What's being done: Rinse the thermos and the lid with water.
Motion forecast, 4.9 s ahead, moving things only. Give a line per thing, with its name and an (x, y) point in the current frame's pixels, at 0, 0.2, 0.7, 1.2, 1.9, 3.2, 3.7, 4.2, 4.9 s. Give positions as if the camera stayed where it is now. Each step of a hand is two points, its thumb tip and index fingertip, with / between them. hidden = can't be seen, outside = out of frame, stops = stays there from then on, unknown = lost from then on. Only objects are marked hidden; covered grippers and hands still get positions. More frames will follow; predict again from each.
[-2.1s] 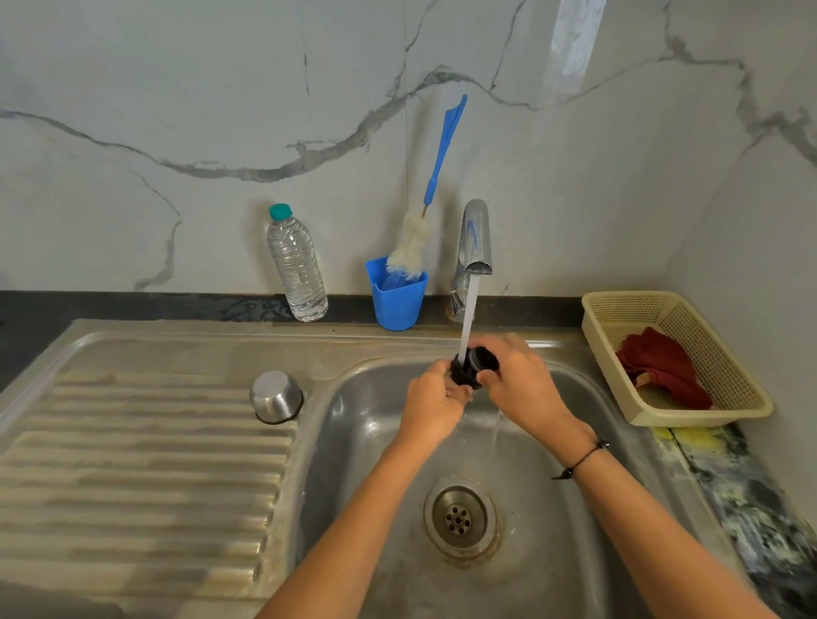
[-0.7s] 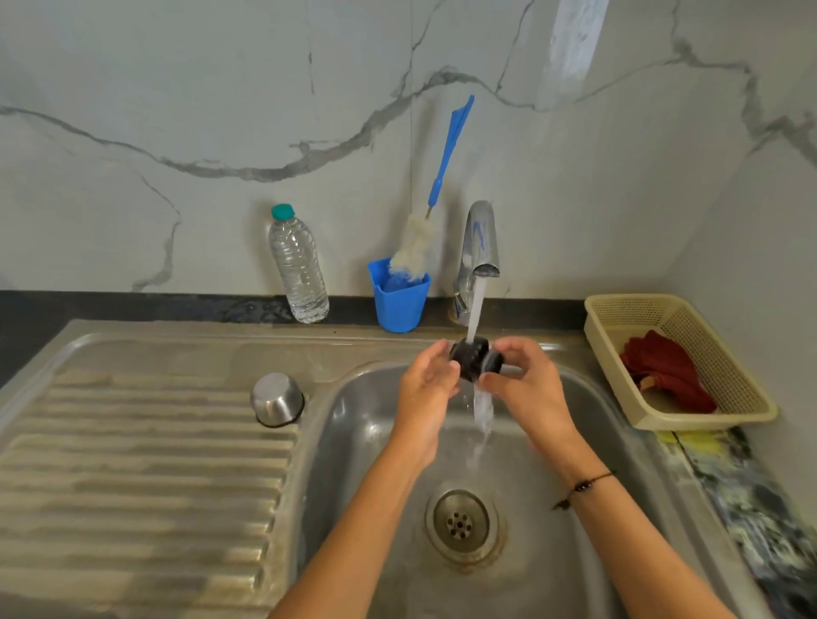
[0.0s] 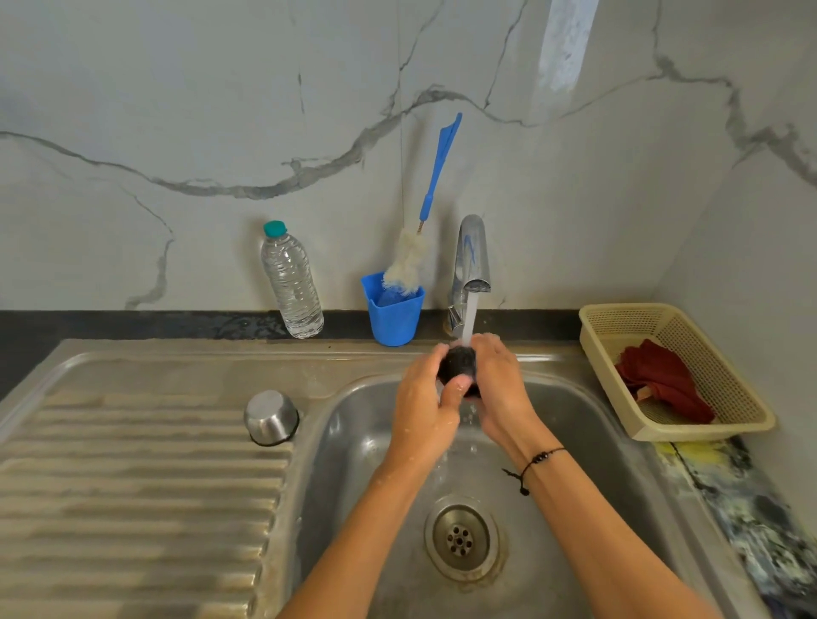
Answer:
black thermos stopper lid: (458, 368) (459, 366) (452, 349) (462, 360) (450, 351) (474, 369) (474, 371) (449, 363) (458, 359)
left hand: (461, 372)/(452, 336) (465, 361)/(452, 336) (436, 337)/(434, 319) (463, 367)/(450, 322) (463, 357)/(445, 324) (480, 370)/(468, 338) (476, 376)/(471, 332) (461, 364)/(454, 347) (459, 357)/(454, 324)
right hand: (471, 339)/(459, 349) (462, 343)/(446, 344) (454, 338)/(442, 340) (465, 336)/(448, 339) (459, 336)/(455, 334) (478, 331)/(456, 354) (467, 342)/(453, 358) (453, 354)/(452, 348) (467, 333)/(449, 344)

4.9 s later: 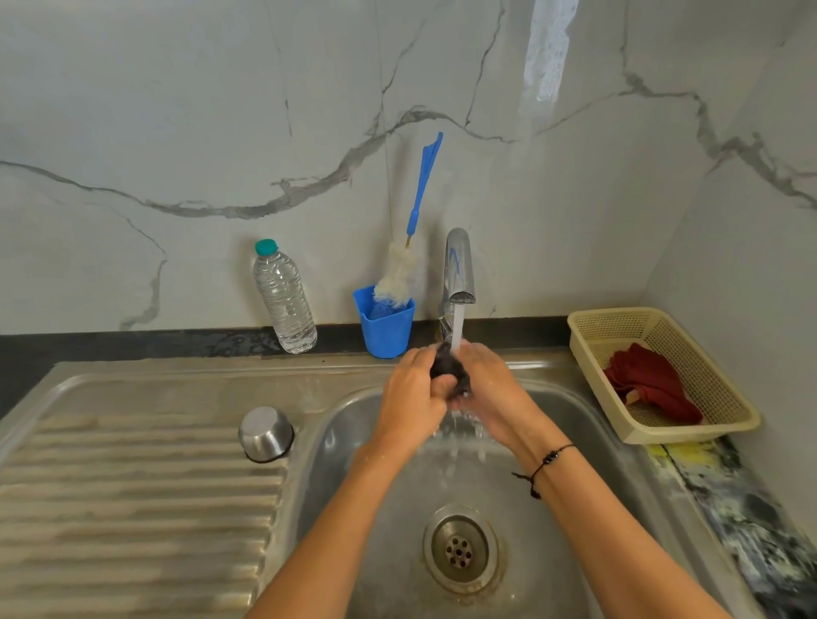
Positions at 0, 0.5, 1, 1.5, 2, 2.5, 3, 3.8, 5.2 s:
black thermos stopper lid: (448, 369) (452, 364) (458, 373) (451, 368) (452, 376) (464, 380) (460, 368) (447, 406) (196, 538)
left hand: (449, 367)/(444, 335) (457, 373)/(447, 337) (465, 380)/(447, 338) (471, 375)/(453, 340) (476, 386)/(460, 356) (480, 389)/(462, 360) (476, 383)/(447, 336) (464, 415)/(447, 376) (186, 559)/(178, 511)
right hand: (456, 343)/(440, 355) (464, 341)/(447, 342) (463, 338)/(454, 345) (447, 354)/(444, 347) (450, 350)/(455, 357) (472, 345)/(482, 368) (479, 353)/(459, 359) (447, 396)/(442, 387) (227, 524)/(201, 513)

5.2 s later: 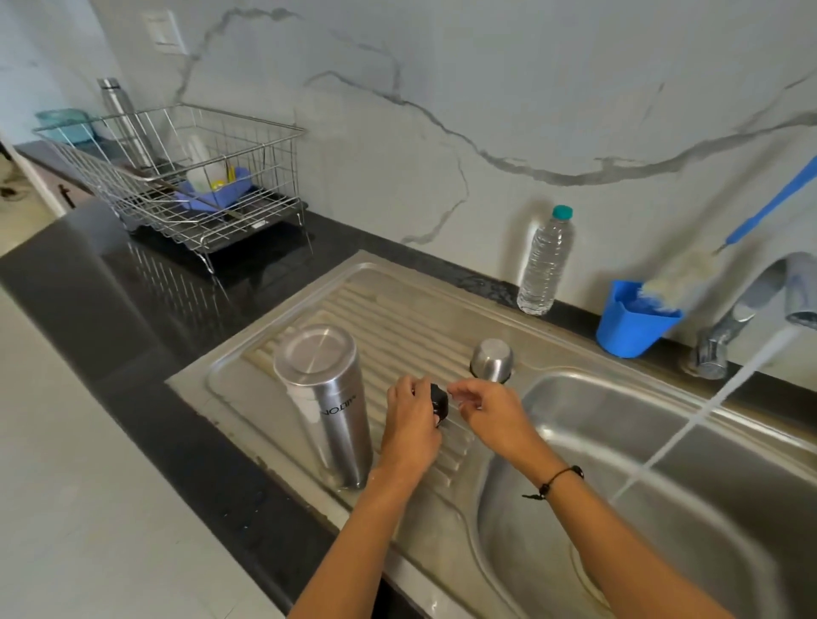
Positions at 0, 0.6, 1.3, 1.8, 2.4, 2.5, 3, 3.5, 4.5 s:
steel thermos cup lid: (492, 361) (492, 361) (552, 362) (707, 422) (705, 391) (686, 411) (652, 410) (680, 417) (670, 428)
left hand: (431, 411)/(435, 378) (440, 400)/(432, 371) (562, 369)/(555, 337) (694, 388)/(709, 409) (686, 365)/(695, 380) (690, 387)/(700, 416) (650, 397)/(672, 406) (665, 406)/(677, 411) (672, 406)/(697, 423)
right hand: (464, 405)/(447, 388) (494, 402)/(476, 390) (627, 446)/(610, 430) (709, 477)/(680, 425) (695, 423)/(686, 414) (688, 449)/(676, 444) (660, 423)/(651, 425) (676, 415)/(665, 432) (690, 460)/(660, 417)

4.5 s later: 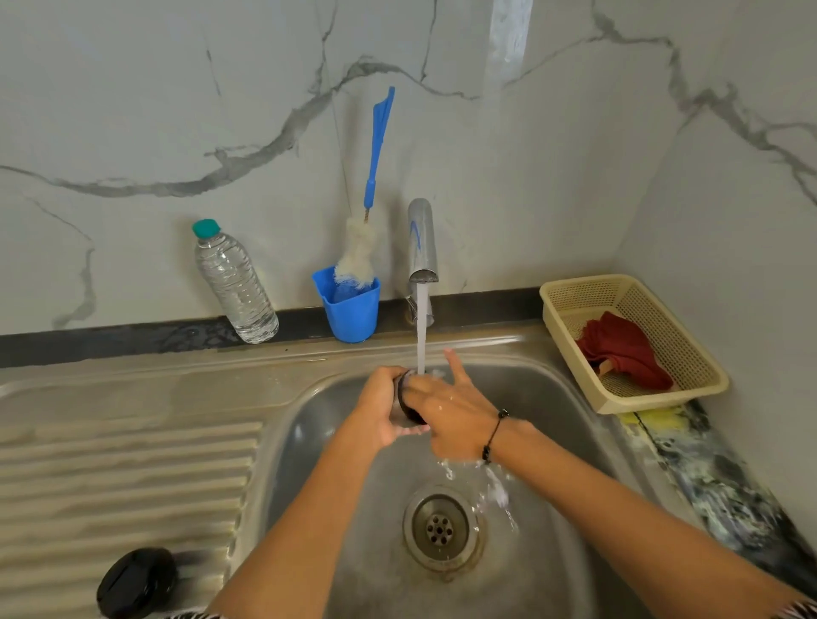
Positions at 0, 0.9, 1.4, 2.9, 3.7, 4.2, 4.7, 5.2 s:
steel thermos cup lid: (411, 397) (422, 395) (409, 390) (430, 378) (434, 364) (446, 361) (438, 341) (434, 334)
left hand: (405, 374)/(428, 379) (401, 385)/(421, 387) (408, 363)/(401, 355) (428, 364)/(421, 331) (417, 324)/(427, 336) (439, 340)/(441, 331) (433, 311)/(432, 323) (409, 309)/(425, 326)
right hand: (432, 422)/(397, 394) (443, 420)/(426, 411) (429, 378)/(402, 379) (445, 367)/(426, 374) (458, 329)/(409, 340) (483, 309)/(413, 326) (478, 308)/(417, 339) (441, 302)/(412, 317)

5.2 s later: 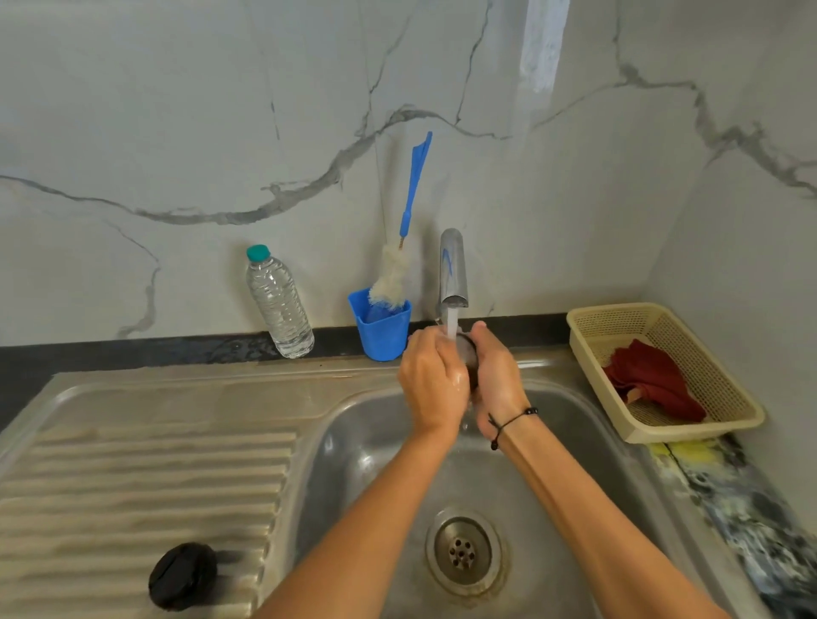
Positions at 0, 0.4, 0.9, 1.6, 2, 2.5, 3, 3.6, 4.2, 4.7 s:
steel thermos cup lid: (462, 355) (450, 382) (467, 377) (467, 368) (448, 375) (445, 370) (465, 367) (462, 373) (457, 371) (466, 370)
left hand: (439, 331)/(454, 347) (441, 351)/(454, 355) (443, 343)/(462, 358) (441, 333)/(455, 352) (448, 351)/(468, 380) (443, 344)/(463, 370) (455, 351)/(457, 336) (450, 328)/(469, 336) (439, 339)/(447, 370) (433, 339)/(446, 366)
right hand: (469, 325)/(441, 339) (458, 352)/(446, 375) (473, 347)/(457, 360) (466, 349)/(465, 363) (458, 350)/(445, 369) (456, 351)/(450, 383) (468, 340)/(439, 342) (472, 353)/(440, 348) (464, 345)/(440, 358) (479, 341)/(450, 347)

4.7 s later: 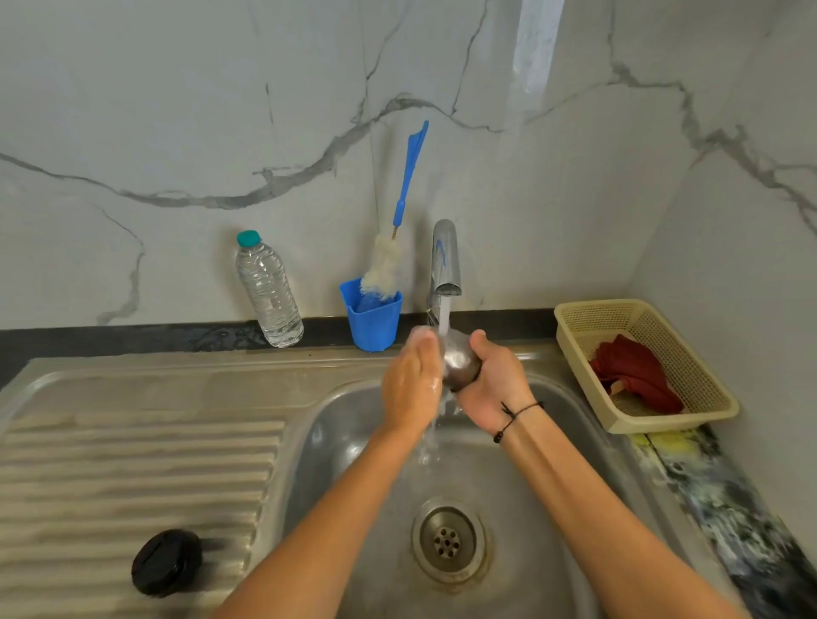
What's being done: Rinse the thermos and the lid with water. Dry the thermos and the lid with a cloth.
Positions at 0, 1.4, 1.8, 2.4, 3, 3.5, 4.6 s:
steel thermos cup lid: (457, 359) (428, 377) (396, 410) (274, 472) (237, 469) (229, 474) (229, 474)
left hand: (425, 328)/(437, 355) (431, 356)/(428, 366) (413, 419)/(367, 363) (288, 483)/(259, 441) (250, 477)/(218, 446) (392, 425)/(362, 383) (504, 469)/(481, 431)
right hand: (470, 332)/(441, 337) (444, 374)/(433, 368) (418, 438)/(399, 375) (345, 504)/(317, 457) (402, 450)/(386, 437) (457, 349)/(455, 344) (577, 368)/(569, 352)

